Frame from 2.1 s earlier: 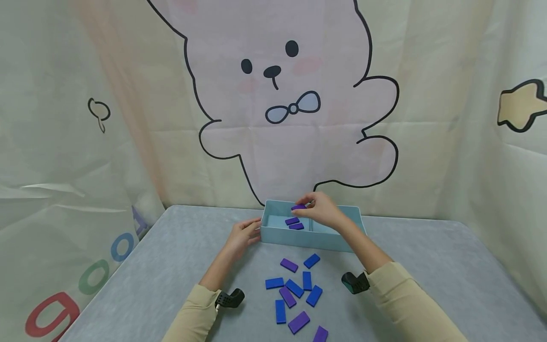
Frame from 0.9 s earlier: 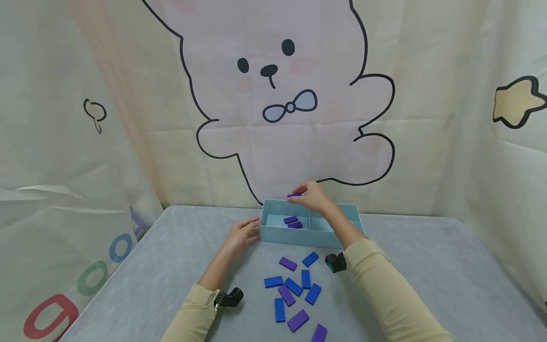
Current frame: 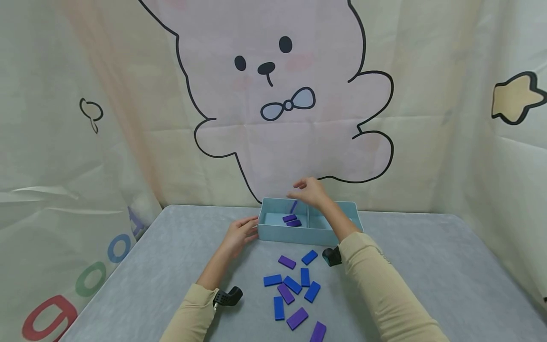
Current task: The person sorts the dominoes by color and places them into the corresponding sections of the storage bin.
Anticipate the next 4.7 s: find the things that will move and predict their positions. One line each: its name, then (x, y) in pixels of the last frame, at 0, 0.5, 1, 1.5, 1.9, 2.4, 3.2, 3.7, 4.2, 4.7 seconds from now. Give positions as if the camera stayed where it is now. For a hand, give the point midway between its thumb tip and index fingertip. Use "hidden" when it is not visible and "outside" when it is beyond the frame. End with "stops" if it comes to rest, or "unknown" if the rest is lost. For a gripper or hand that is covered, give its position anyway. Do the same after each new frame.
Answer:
purple domino: (293, 206) (289, 219) stops
right hand: (295, 191) (298, 194) (300, 201) (303, 212) (304, 225) (306, 249) (311, 300) (315, 315) (317, 328) (318, 333)

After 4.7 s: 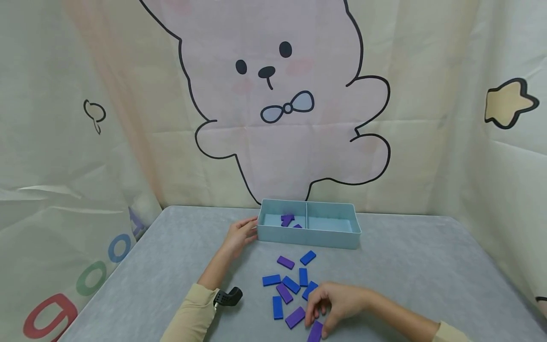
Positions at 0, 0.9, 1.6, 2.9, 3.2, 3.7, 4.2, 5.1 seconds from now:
purple domino: (315, 332) (313, 325) (312, 297) (301, 244) (298, 236) (296, 225) (294, 216) (295, 203)
right hand: (316, 331) (317, 325) (316, 300) (302, 248) (299, 238) (298, 228) (296, 219) (297, 204)

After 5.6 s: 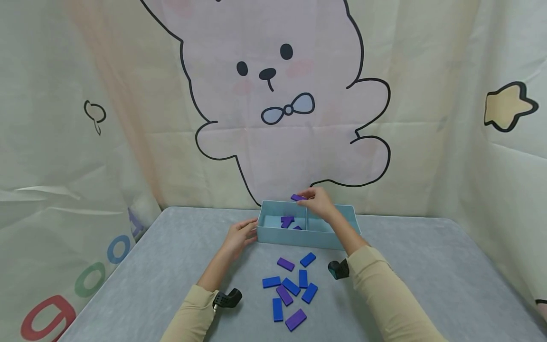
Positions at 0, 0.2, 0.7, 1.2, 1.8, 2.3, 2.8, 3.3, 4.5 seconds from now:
right hand: (301, 200) (300, 198) (298, 194) (300, 195) (300, 203) (298, 213) (295, 223) (295, 236) (292, 281)

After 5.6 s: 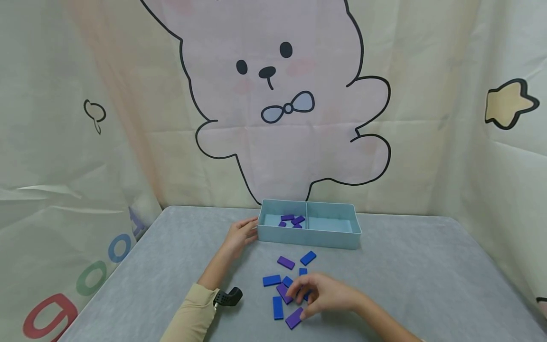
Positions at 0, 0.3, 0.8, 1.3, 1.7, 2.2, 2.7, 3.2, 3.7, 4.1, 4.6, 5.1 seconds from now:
purple domino: (295, 318) (295, 318) (296, 318) (296, 317) (294, 312) (294, 299) (298, 287) (302, 279) (303, 268) (302, 257) (300, 245) (298, 235)
right hand: (298, 307) (297, 314) (298, 322) (298, 320) (296, 313) (296, 302) (298, 290) (301, 282) (304, 270) (303, 260) (301, 248) (300, 237)

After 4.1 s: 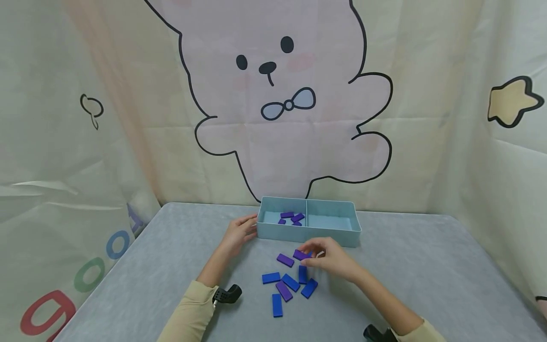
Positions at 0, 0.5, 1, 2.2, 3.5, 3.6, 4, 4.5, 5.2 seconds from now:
purple domino: (302, 256) (300, 244) (298, 233) (296, 217) (295, 199) (295, 199) (294, 197) (294, 192) (288, 219)
right hand: (303, 259) (301, 247) (299, 235) (299, 218) (299, 203) (298, 202) (298, 200) stops

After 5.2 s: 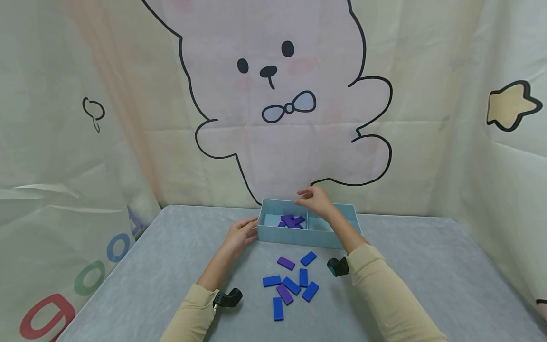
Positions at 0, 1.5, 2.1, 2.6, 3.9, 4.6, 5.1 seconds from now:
right hand: (300, 198) (296, 227) (289, 245) (289, 261) (288, 297) (289, 300) (284, 302)

